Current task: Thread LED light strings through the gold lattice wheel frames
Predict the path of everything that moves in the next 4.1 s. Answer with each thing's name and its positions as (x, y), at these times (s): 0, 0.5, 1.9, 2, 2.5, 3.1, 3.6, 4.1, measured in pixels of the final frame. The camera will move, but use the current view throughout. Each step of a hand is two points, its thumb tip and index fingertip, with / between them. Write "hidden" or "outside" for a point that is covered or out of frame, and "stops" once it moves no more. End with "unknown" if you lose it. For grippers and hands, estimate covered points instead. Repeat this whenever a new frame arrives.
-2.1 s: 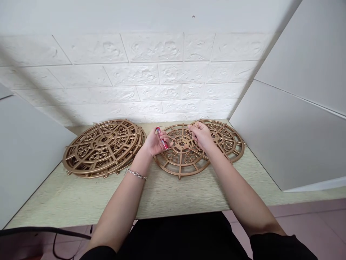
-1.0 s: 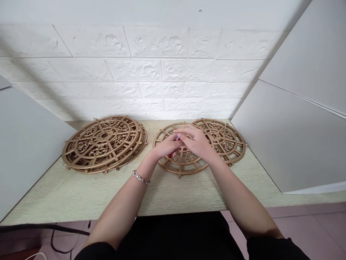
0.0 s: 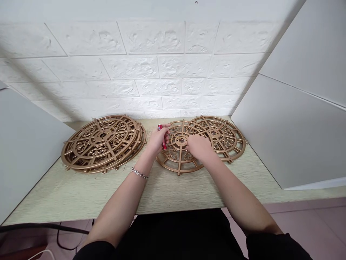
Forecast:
left hand: (169, 130)/(169, 126) (174, 134)/(176, 130) (174, 128)/(172, 130) (174, 128)/(172, 129) (174, 129)/(175, 128) (180, 131)/(178, 132) (178, 133)/(179, 132) (179, 132)/(177, 135)
right hand: (190, 145)/(189, 147) (191, 142)/(188, 143) (182, 133)/(181, 117) (184, 132)/(182, 120) (180, 138)/(177, 139) (177, 137)/(176, 135) (184, 130)/(178, 122) (178, 136)/(180, 116)

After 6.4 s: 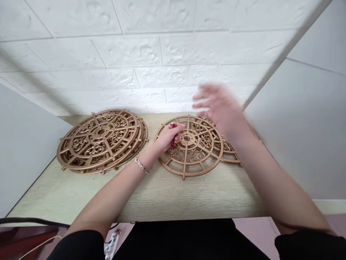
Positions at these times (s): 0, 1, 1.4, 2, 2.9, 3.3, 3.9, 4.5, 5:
red battery pack: (174, 136) (175, 138) (178, 141) (175, 143) (176, 144) (176, 144) (175, 143) (167, 138) (168, 136)
thin wire LED light string: hidden (185, 128) (185, 129) (183, 131) (184, 131) (184, 132) (183, 132) (191, 132) (179, 144)
left hand: (186, 126)/(183, 130) (179, 118)/(184, 128) (183, 125)/(183, 134) (183, 124)/(179, 137) (185, 126)/(180, 138) (185, 126)/(181, 138) (184, 129)/(179, 136) (174, 125)/(170, 130) (171, 123)/(168, 127)
right hand: (197, 103)/(192, 98) (187, 127)/(186, 128) (186, 127)/(184, 130) (185, 131)/(185, 134) (186, 132)/(187, 134) (186, 132)/(187, 134) (183, 131)/(184, 133) (195, 132)/(193, 133) (181, 146)/(178, 148)

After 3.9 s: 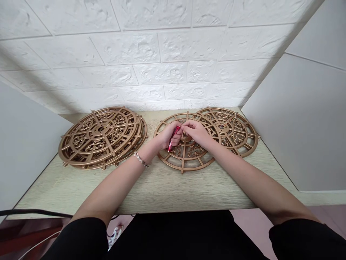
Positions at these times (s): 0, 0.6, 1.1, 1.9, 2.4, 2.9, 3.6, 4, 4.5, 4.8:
red battery pack: (174, 139) (166, 134) (167, 133) (169, 133) (169, 133) (170, 133) (170, 133) (170, 130) stops
thin wire LED light string: (181, 128) (190, 128) (178, 140) (174, 146) (178, 137) (178, 137) (180, 136) (179, 139) (178, 139) (177, 141)
left hand: (182, 126)/(177, 132) (173, 122)/(168, 126) (170, 120)/(167, 124) (169, 120)/(167, 123) (170, 120)/(168, 124) (171, 120)/(168, 124) (171, 120)/(171, 123) (168, 118)/(175, 124) stops
right hand: (181, 127)/(182, 129) (193, 128)/(192, 129) (179, 142)/(176, 143) (172, 147)/(177, 149) (173, 146)/(177, 149) (173, 145)/(177, 147) (173, 146)/(176, 147) (176, 142)/(179, 141) (177, 140)/(178, 140) (177, 140)/(181, 140)

